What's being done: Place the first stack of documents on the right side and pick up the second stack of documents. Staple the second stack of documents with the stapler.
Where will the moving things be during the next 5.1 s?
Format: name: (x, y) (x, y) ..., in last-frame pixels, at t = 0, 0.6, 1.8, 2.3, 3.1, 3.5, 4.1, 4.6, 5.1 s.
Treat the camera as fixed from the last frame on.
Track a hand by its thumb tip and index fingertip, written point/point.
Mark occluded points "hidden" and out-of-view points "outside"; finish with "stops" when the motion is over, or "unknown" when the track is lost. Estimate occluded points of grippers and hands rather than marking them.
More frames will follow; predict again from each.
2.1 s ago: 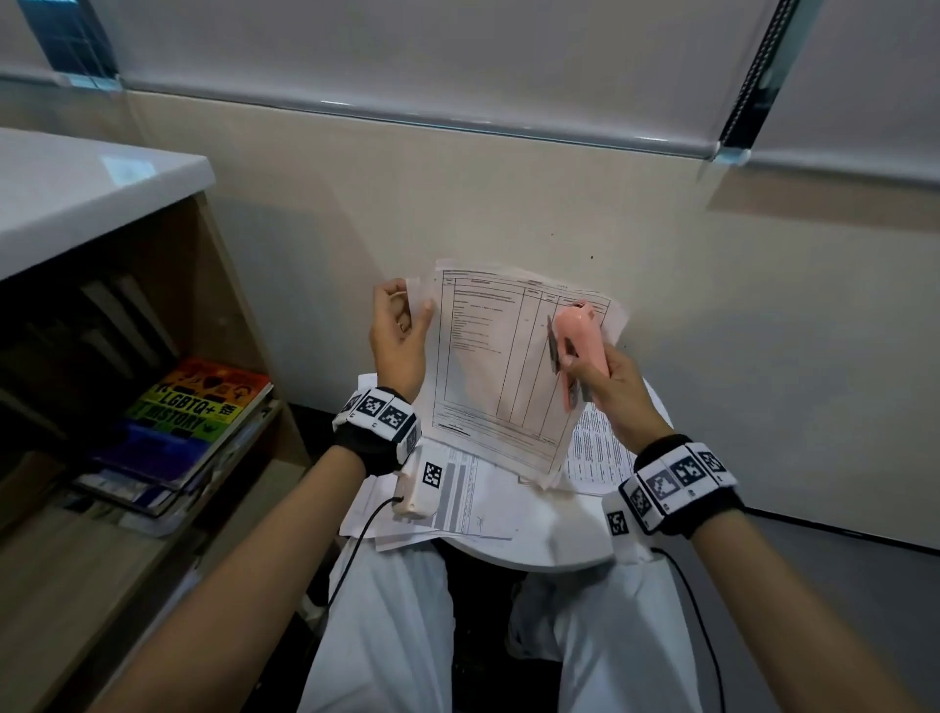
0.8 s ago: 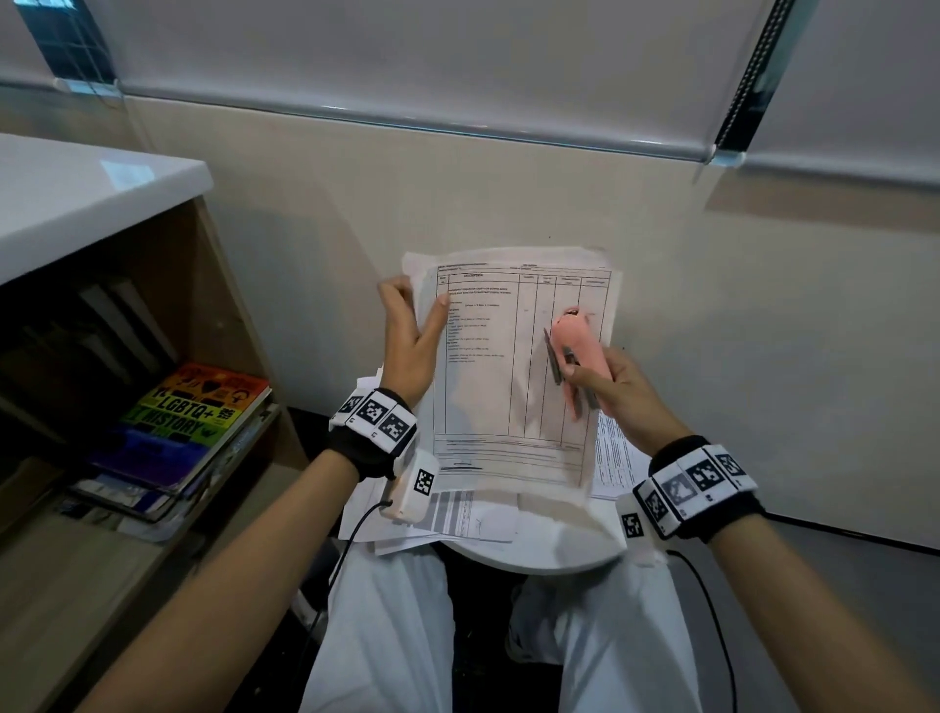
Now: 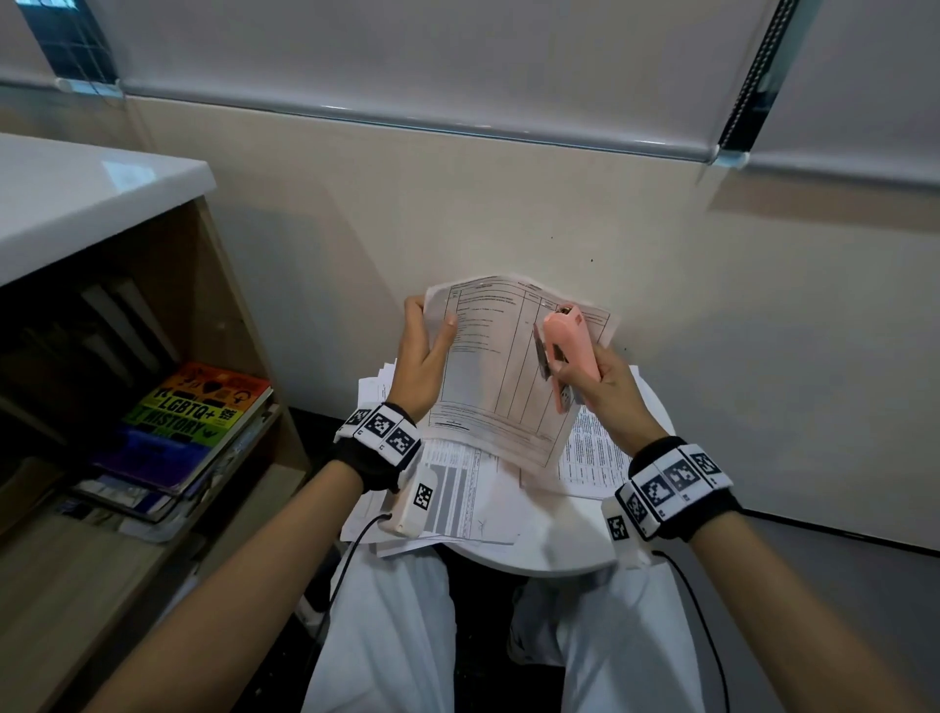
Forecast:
pink stapler: (568, 350) (631, 249) (626, 329) (639, 445) (600, 426) (600, 469) (610, 457) (519, 458) (476, 456)
document stack with invoice table: (504, 368) (510, 434) (513, 461) (570, 449) (578, 419) (591, 423) stops
document stack with gray bars: (461, 485) (461, 485) (461, 485) (461, 485) (456, 425) (445, 427) (509, 517) (505, 532) (491, 531)
left hand: (450, 311)/(446, 308) (428, 340)/(448, 350) (444, 364)/(461, 380) (450, 399)/(440, 384) (414, 432)/(390, 422) (408, 431)/(392, 433) (453, 497)/(443, 461) (464, 512)/(445, 486) (463, 524)/(447, 466)
right hand: (553, 363)/(547, 348) (564, 235)/(594, 227) (617, 295)/(616, 303) (622, 428)/(618, 442) (576, 414)/(587, 429) (582, 452)/(582, 463) (590, 439)/(594, 458) (507, 452)/(513, 442) (463, 457)/(479, 448)

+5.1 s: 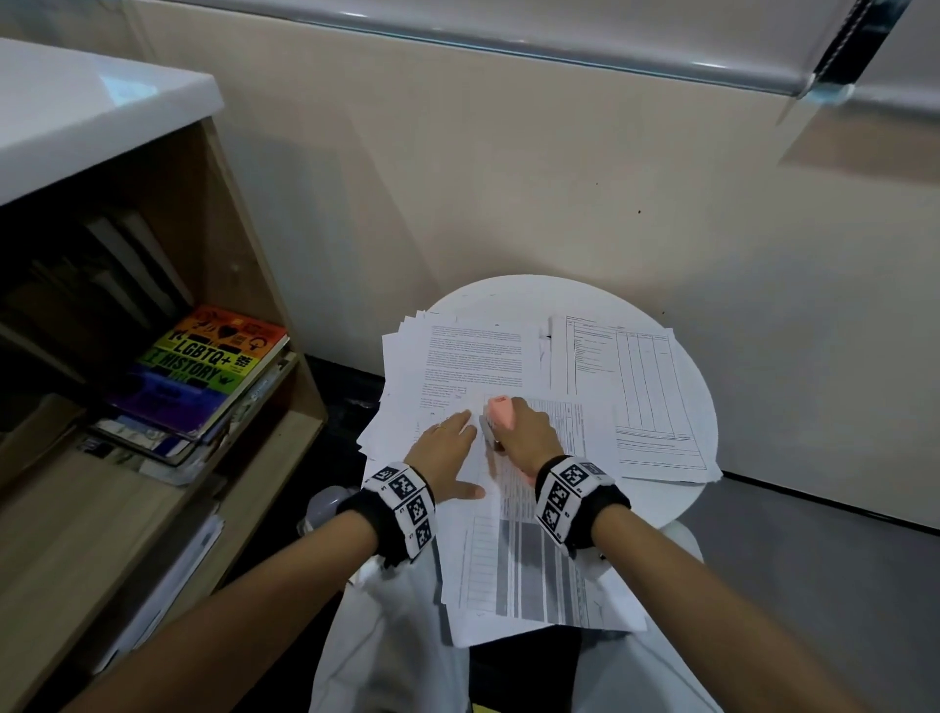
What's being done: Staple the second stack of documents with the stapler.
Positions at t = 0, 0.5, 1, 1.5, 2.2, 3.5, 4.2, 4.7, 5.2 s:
pink stapler: (502, 420) (496, 413) (491, 409) (494, 408) (575, 421) (569, 412) (566, 405) (577, 400) (595, 471)
left hand: (486, 490)/(471, 429) (485, 492)/(473, 426) (488, 490)/(478, 428) (486, 490)/(480, 425) (514, 447)/(486, 411) (557, 478)/(551, 426) (556, 478)/(553, 424) (553, 476)/(547, 420) (490, 467)/(470, 424)
right hand: (489, 421)/(505, 411) (488, 415)/(507, 404) (486, 418)/(504, 397) (481, 406)/(504, 403) (551, 419)/(572, 417) (563, 416)/(582, 400) (561, 407)/(578, 396) (559, 403)/(578, 388) (582, 457)/(583, 457)

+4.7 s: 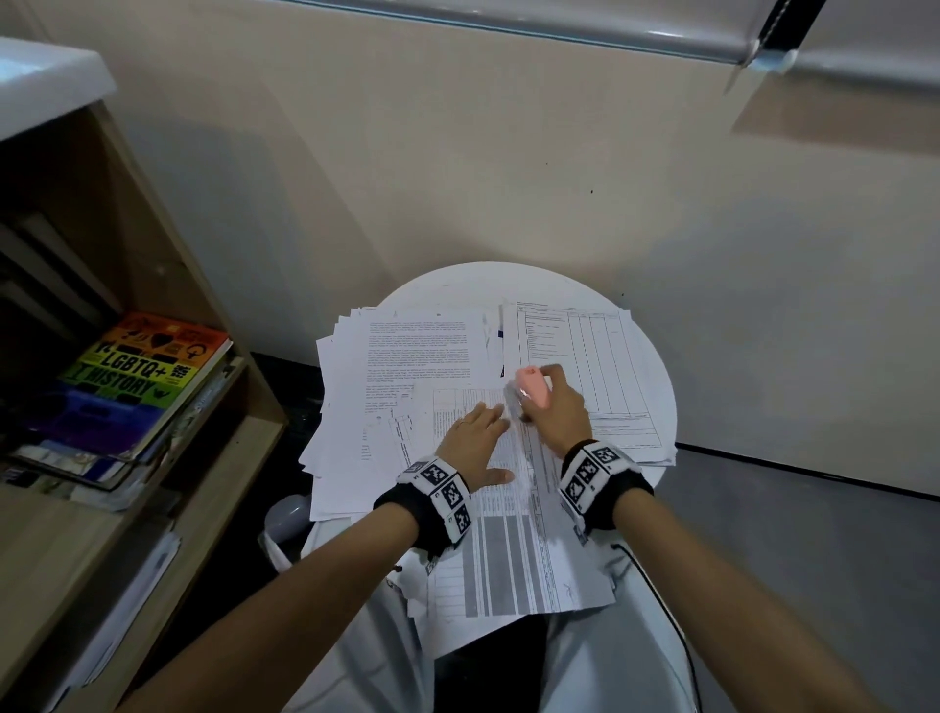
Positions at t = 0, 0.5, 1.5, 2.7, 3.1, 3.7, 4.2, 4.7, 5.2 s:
pink stapler: (533, 393) (552, 467) (458, 465) (568, 471) (573, 467) (573, 463) (583, 467) (589, 393) (579, 377)
document stack with gray bars: (507, 500) (490, 503) (481, 507) (486, 506) (494, 498) (497, 480) (497, 482) (499, 357) (498, 362)
left hand: (511, 474)/(505, 415) (444, 470)/(423, 426) (269, 529)/(269, 527) (437, 478)/(396, 459) (409, 460)/(384, 429) (401, 417)/(410, 414) (419, 394)/(433, 391) (440, 323)/(379, 283) (413, 317)/(415, 291)
right hand: (515, 397)/(534, 380) (538, 453)/(541, 453) (444, 453)/(447, 452) (531, 479)/(554, 477) (534, 480)/(571, 461) (542, 477)/(563, 470) (553, 478)/(576, 446) (539, 412)/(570, 371) (538, 399)/(572, 336)

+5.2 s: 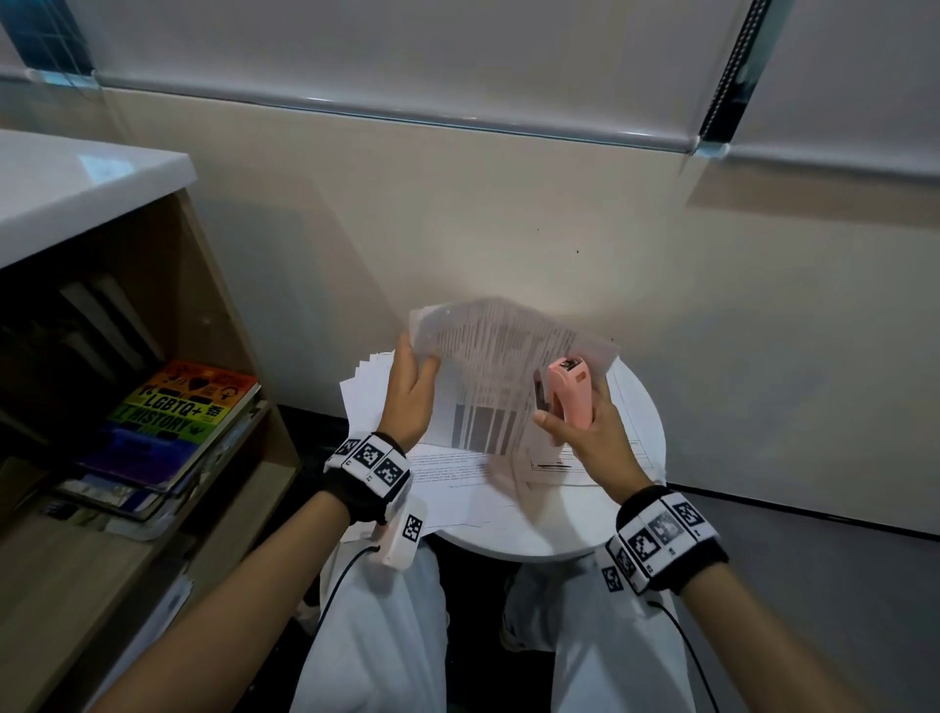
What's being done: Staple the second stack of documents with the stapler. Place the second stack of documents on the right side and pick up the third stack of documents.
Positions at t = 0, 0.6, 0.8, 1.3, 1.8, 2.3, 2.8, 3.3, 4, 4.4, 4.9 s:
pink stapler: (570, 395) (574, 387) (570, 377) (633, 314) (489, 273) (496, 271) (616, 430) (661, 411) (598, 408) (578, 465) (589, 456)
document stack with gray bars: (502, 382) (504, 386) (509, 367) (504, 409) (524, 463) (496, 443) (517, 426) (586, 401) (563, 406) stops
document stack with text paragraphs: (452, 473) (452, 473) (452, 473) (452, 473) (452, 473) (452, 473) (452, 473) (452, 473) (445, 360) (434, 344) (449, 422)
left hand: (432, 349)/(433, 329) (438, 342)/(447, 324) (451, 324)/(457, 319) (424, 322)/(435, 329) (447, 357)/(459, 372) (452, 353)/(462, 373) (438, 338)/(460, 350) (397, 427)/(368, 415) (397, 444)/(355, 412) (382, 410)/(376, 412) (410, 462)/(416, 428)
right hand: (536, 414)/(562, 362) (538, 405)/(561, 360) (533, 394)/(554, 356) (597, 287)/(614, 285) (476, 228)/(469, 263) (475, 223)/(469, 256) (603, 386)/(574, 415) (637, 391)/(644, 401) (578, 407)/(595, 422) (553, 451)/(557, 457) (568, 437)/(570, 450)

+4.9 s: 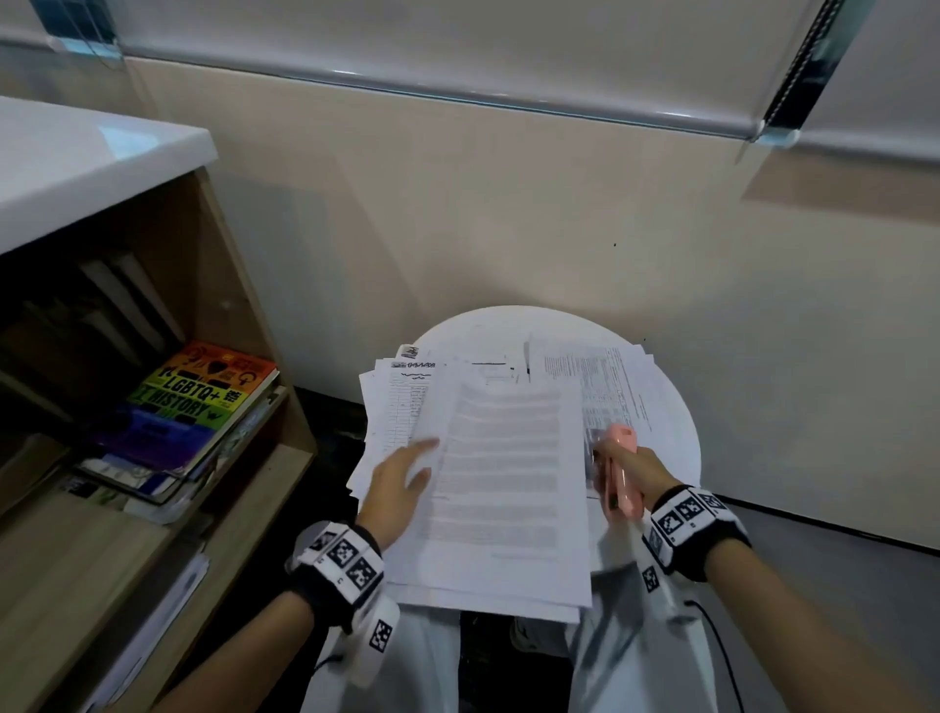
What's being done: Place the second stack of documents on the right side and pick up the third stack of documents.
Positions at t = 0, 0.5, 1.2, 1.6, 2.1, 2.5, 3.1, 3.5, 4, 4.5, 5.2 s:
pink stapler: (620, 469) (514, 455) (471, 429) (467, 427) (462, 418) (464, 417) (465, 415) (477, 416) (556, 434) (542, 427) (541, 421)
document stack with text paragraphs: (499, 490) (507, 534) (497, 525) (496, 521) (497, 521) (497, 522) (501, 522) (504, 524) (515, 528) stops
left hand: (430, 466)/(436, 430) (452, 505)/(444, 490) (445, 476)/(446, 440) (447, 478)/(440, 438) (448, 477)/(441, 442) (449, 476)/(442, 441) (447, 480)/(439, 442) (447, 480)/(449, 435) (514, 476)/(513, 424) (510, 480)/(521, 435) (512, 480)/(524, 434)
right hand: (598, 447)/(599, 461) (501, 446)/(507, 444) (460, 429)/(470, 411) (464, 432)/(476, 404) (463, 428)/(470, 391) (462, 418)/(475, 402) (463, 422)/(467, 393) (471, 420)/(479, 397) (553, 438)/(558, 416) (545, 434)/(549, 414) (542, 428)/(550, 406)

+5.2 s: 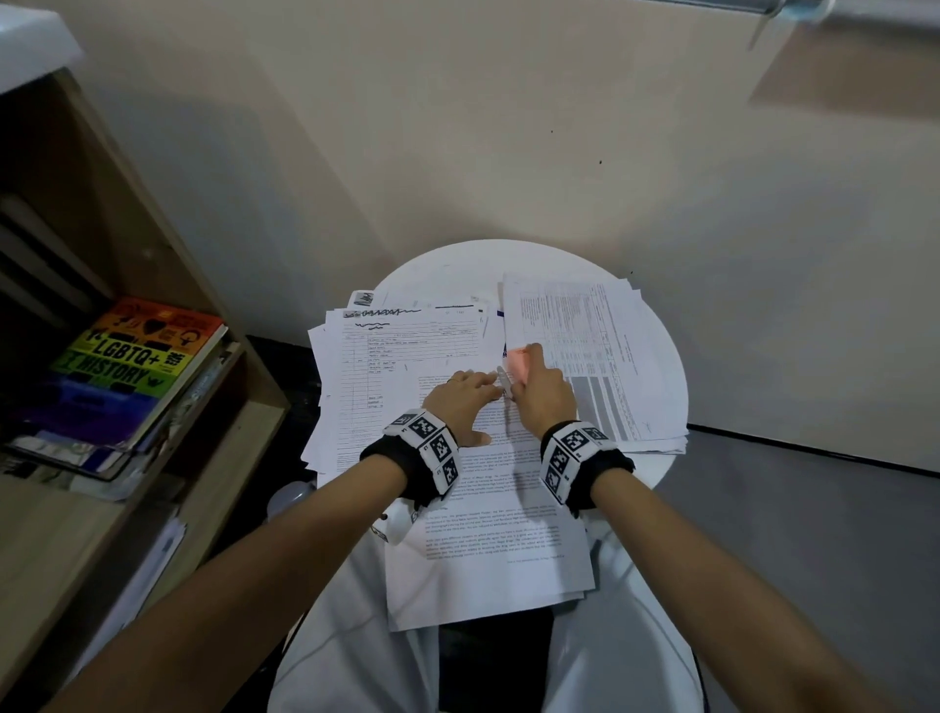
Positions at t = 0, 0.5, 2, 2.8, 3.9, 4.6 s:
pink stapler: (519, 372) (509, 365) (453, 420) (455, 424) (542, 451) (542, 452)
left hand: (488, 437)/(500, 386) (487, 436)/(500, 387) (240, 453)/(255, 450) (276, 488)/(283, 490) (428, 430)/(393, 427) (432, 423)/(399, 446)
right hand: (519, 379)/(527, 354) (519, 378)/(511, 339) (437, 416)/(450, 384) (442, 416)/(448, 382) (509, 460)/(528, 450) (510, 452)/(526, 447)

